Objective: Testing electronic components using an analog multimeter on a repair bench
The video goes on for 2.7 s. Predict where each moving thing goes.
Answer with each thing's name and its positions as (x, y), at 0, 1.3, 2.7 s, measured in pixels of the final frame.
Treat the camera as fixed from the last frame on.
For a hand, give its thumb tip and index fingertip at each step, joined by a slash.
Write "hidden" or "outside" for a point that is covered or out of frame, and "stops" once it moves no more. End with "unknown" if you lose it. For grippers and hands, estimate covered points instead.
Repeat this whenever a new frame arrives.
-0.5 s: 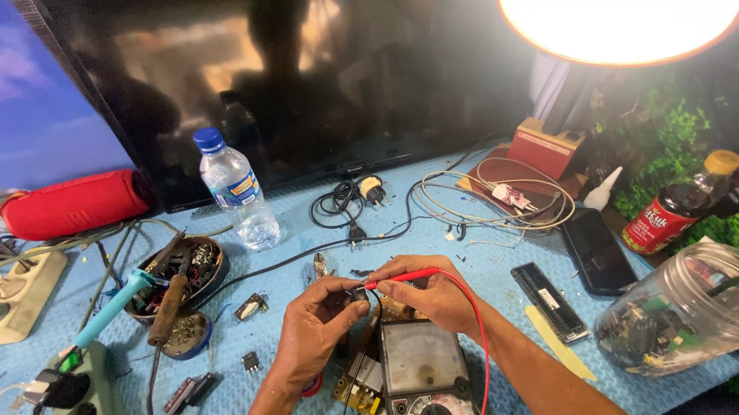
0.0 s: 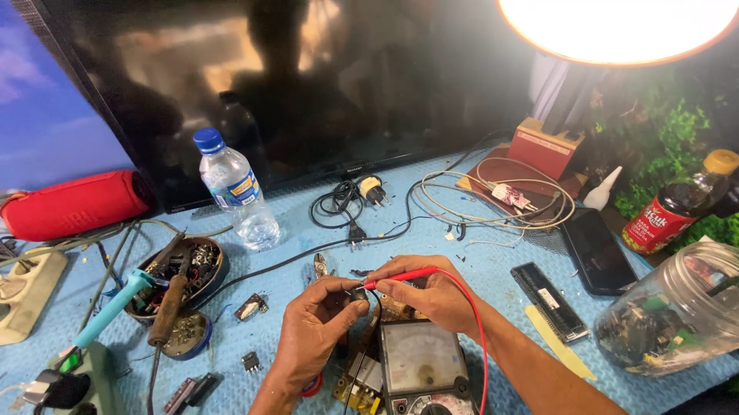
red multimeter probe: (403, 277) (411, 273) (419, 267)
small black electronic component: (350, 292) (364, 274) (361, 272)
right hand: (377, 285)/(368, 281) (376, 291)/(372, 278) (391, 267)/(372, 258)

